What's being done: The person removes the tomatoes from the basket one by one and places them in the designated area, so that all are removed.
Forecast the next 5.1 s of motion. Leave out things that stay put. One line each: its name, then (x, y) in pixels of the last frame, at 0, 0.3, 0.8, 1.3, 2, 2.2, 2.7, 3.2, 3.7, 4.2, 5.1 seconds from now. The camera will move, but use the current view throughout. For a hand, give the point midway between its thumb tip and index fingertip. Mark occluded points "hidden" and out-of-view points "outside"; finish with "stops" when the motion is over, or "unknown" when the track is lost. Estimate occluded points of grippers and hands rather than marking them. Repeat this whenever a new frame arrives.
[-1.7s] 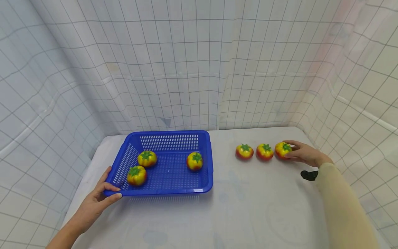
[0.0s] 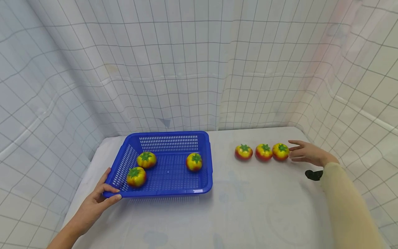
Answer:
right hand: (282, 148) (285, 145) (281, 132) (251, 126) (203, 134) (188, 139) (162, 148) (151, 150) (144, 154) (143, 157) (141, 159)

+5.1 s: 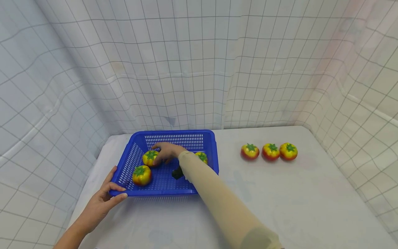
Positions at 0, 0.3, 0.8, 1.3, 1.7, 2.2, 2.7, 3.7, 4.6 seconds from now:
red and yellow tomato: (151, 158) (152, 158) (153, 157) (157, 152) (160, 151) (175, 147) (203, 141) (239, 153) (249, 169)
right hand: (146, 157) (146, 158) (147, 156) (151, 151) (154, 150) (169, 145) (197, 139) (234, 151) (244, 168)

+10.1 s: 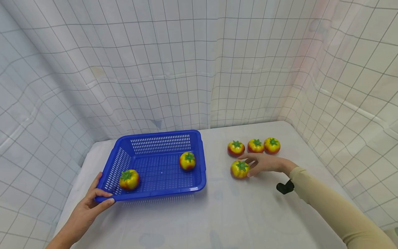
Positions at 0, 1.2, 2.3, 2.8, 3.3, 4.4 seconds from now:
right hand: (238, 167) (243, 158) (213, 156) (194, 159) (179, 162) (141, 162)

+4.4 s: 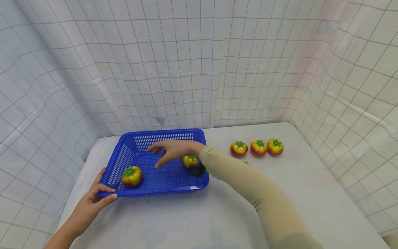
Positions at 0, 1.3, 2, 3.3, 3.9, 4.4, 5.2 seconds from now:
red and yellow tomato: (132, 176) (132, 176) (132, 176) (132, 177) (131, 176) (132, 176) (138, 164)
right hand: (145, 159) (132, 164) (128, 171) (126, 174) (126, 174) (126, 175) (132, 165)

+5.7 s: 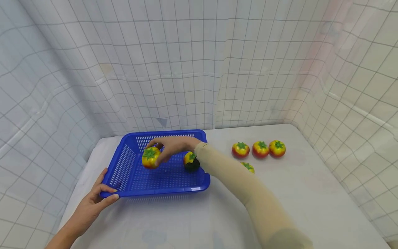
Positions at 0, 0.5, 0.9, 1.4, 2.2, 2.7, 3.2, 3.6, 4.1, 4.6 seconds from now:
red and yellow tomato: (151, 158) (173, 150) (188, 147) (207, 147) (240, 152) (257, 155) (265, 162) (266, 166) (267, 169) (267, 171)
right hand: (145, 157) (166, 149) (181, 146) (200, 146) (234, 152) (252, 154) (260, 160) (262, 165) (262, 167) (261, 169)

